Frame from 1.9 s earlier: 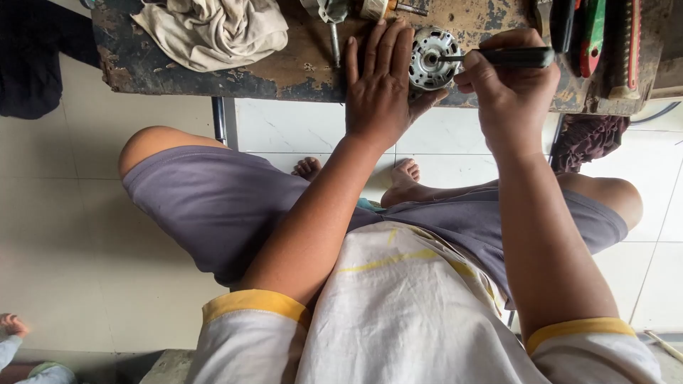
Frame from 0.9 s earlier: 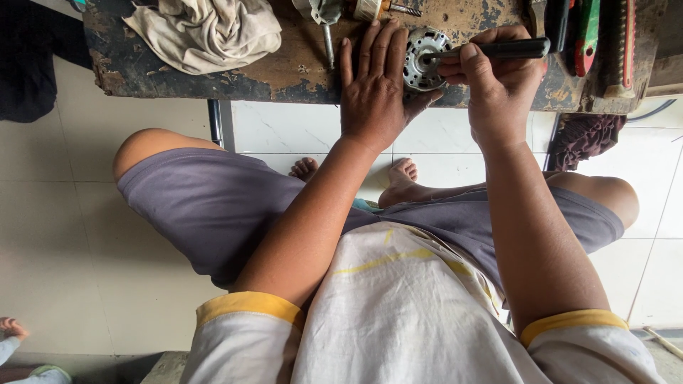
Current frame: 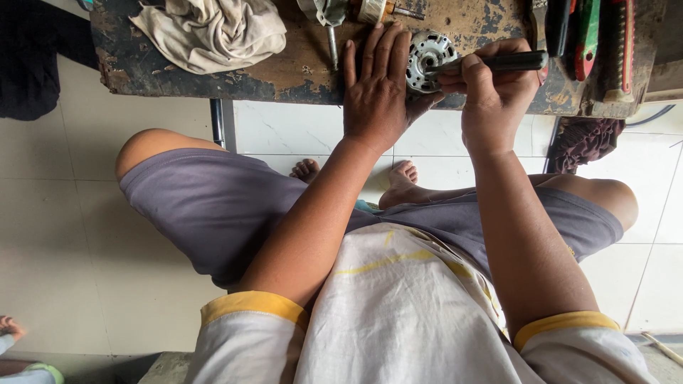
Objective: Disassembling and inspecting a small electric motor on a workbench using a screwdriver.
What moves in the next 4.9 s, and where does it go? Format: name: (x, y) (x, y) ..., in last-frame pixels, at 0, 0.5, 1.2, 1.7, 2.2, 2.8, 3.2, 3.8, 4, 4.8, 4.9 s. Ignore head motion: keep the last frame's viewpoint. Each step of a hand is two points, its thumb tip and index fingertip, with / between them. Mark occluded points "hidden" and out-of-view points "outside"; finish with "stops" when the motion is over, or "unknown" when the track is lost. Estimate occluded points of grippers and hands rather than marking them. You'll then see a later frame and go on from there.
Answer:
black-handled screwdriver: (493, 63) (505, 65) (508, 48) (502, 62) (489, 42) (487, 43) (487, 41) (487, 43) (486, 44) (509, 24) (512, 21)
motor rotor with shaft and metal housing: (356, 10) (356, 10) (356, 10) (356, 10) outside outside outside outside outside outside outside
left hand: (449, 94)/(407, 31) (449, 92)/(407, 30) (447, 92)/(409, 30) (398, 63)/(408, 14) (363, 24)/outside outside (370, 21)/outside outside outside (453, 37)/(450, 24) (453, 45)/(454, 25)
right hand: (472, 55)/(482, 56) (486, 58)/(503, 59) (487, 37)/(491, 28) (460, 84)/(485, 36) (450, 86)/(480, 26) (447, 88)/(478, 26) (446, 85)/(478, 24) (445, 84)/(480, 23) (445, 84)/(480, 21) (449, 80)/(482, 21) (452, 76)/(475, 47)

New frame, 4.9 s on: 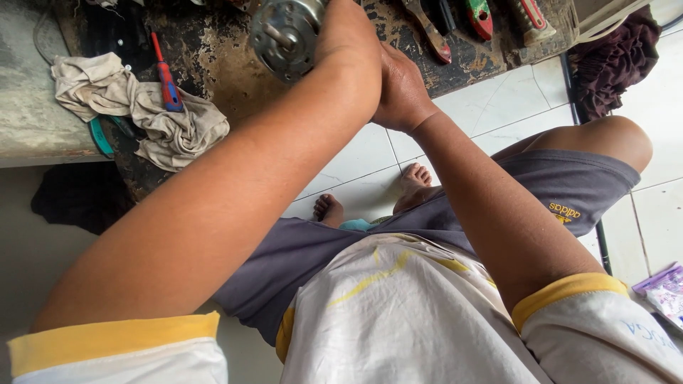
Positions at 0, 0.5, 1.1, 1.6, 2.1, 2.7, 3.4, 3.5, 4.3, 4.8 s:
black-handled screwdriver: (370, 34) (377, 18) (370, 29) (370, 20) (366, 37) (361, 57) (370, 24) (372, 23) (389, 20) outside
motor rotor with shaft and metal housing: (293, 41) (306, 46) (294, 56) (306, 50) (305, 61) (273, 56) (295, 62) (271, 54) (231, 86) (238, 88)
left hand: (340, 72)/(342, 54) (343, 77)/(349, 55) (320, 68)/(329, 47) (346, 72)/(349, 49) (341, 63)/(335, 49) (336, 69)/(319, 64) (331, 69)/(326, 64) (321, 65)/(323, 51) (250, 98)/(230, 65) (255, 97)/(234, 82)
right hand: (354, 95)/(358, 65) (353, 93)/(352, 45) (343, 102)/(351, 70) (354, 100)/(355, 84) (357, 94)/(352, 93) (330, 113)/(350, 44) (369, 85)/(369, 83) (355, 88)/(361, 79) (373, 41)/(373, 8) outside

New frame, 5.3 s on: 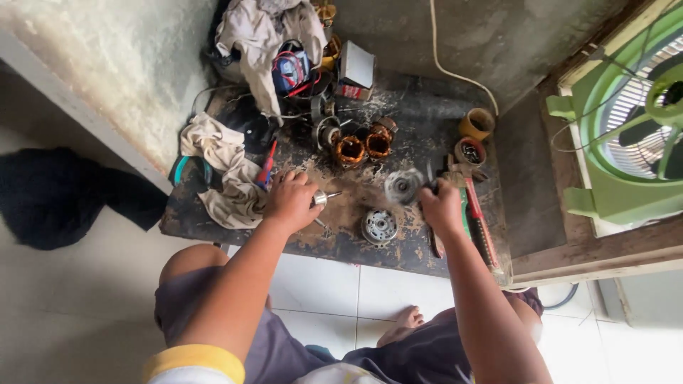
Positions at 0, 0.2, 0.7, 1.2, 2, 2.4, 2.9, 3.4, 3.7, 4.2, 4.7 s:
black-handled screwdriver: (431, 183) (415, 208) (407, 204) (443, 166) (408, 187) (405, 203) (400, 205) (404, 198) stops
round perforated motor end cap: (379, 226) (379, 226) (379, 226) (379, 226) (379, 226) (379, 226) (379, 226) (378, 226) (377, 226) (400, 201) (398, 203)
motor rotor with shaft and metal housing: (314, 198) (314, 201) (315, 201) (315, 195) (312, 192) (315, 194) (314, 199) (316, 199) (331, 199) (343, 200) (337, 207)
silver motor end cover with corner tabs: (403, 187) (389, 223) (384, 223) (419, 174) (409, 162) stops
left hand: (319, 208)/(312, 195) (321, 211)/(316, 194) (323, 209)/(321, 193) (326, 196)/(323, 183) (325, 190)/(323, 177) (323, 200)/(319, 183) (319, 208)/(308, 196) (320, 210)/(315, 191) (333, 214)/(336, 187) (347, 214)/(347, 190) (334, 220)/(341, 199)
right hand: (420, 193)/(420, 195) (410, 221)/(408, 220) (401, 216)/(400, 215) (440, 181)/(441, 183) (403, 199)/(404, 194) (406, 217)/(410, 200) (398, 230)/(395, 200) (379, 247)/(384, 204) (377, 244)/(385, 206) (397, 219)/(418, 185) (403, 221)/(419, 186)

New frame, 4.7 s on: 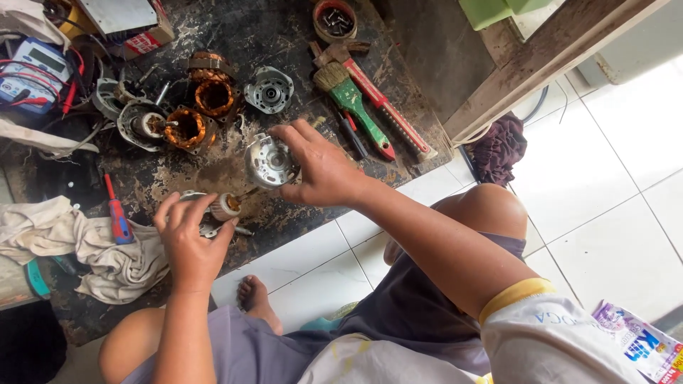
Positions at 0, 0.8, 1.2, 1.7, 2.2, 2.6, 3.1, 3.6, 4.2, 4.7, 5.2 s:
round perforated motor end cap: (273, 162) (270, 174) (252, 186) (252, 187) (255, 177) (258, 179) (244, 189) (238, 191) (230, 197) stops
motor rotor with shaft and metal housing: (218, 208) (224, 203) (207, 208) (209, 209) (213, 208) (213, 209) (212, 210) (208, 210) (203, 210) (198, 213) (200, 214)
right hand: (282, 189)/(272, 133) (276, 199)/(265, 145) (258, 215)/(247, 159) (261, 207)/(230, 171) (262, 204)/(233, 160) (267, 204)/(233, 158) (249, 218)/(226, 164) (241, 222)/(223, 166) (230, 223)/(223, 171) (236, 228)/(209, 174) (228, 229)/(221, 172)

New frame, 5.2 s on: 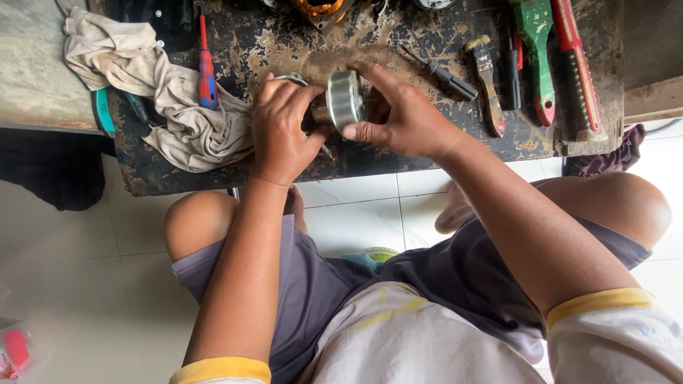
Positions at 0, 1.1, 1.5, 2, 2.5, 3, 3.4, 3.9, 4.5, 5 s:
round perforated motor end cap: (345, 101) (343, 102) (340, 104) (339, 106) (338, 104) (330, 115) (337, 121) (341, 126) stops
left hand: (329, 114)/(321, 91) (323, 116)/(322, 91) (330, 112)/(317, 96) (330, 114)/(315, 100) (328, 113)/(314, 98) (323, 122)/(308, 101) (331, 135)/(315, 96) (331, 136)/(322, 111) (314, 143)/(318, 111) (320, 139)/(319, 109)
right hand: (346, 139)/(353, 64) (344, 125)/(351, 78) (349, 142)/(342, 68) (347, 142)/(339, 70) (342, 142)/(341, 64) (337, 149)/(330, 78) (345, 155)/(339, 87) (334, 160)/(348, 94) (338, 164)/(342, 90) (350, 160)/(338, 92)

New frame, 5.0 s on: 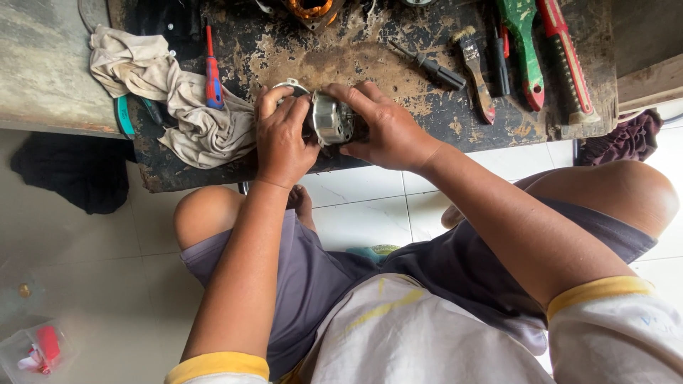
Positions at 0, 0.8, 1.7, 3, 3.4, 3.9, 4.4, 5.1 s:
right hand: (343, 149)/(327, 84) (330, 115)/(347, 98) (333, 151)/(314, 101) (332, 141)/(323, 83) (330, 123)/(341, 85) (326, 134)/(346, 84) (330, 133)/(345, 82) (350, 130)/(332, 83)

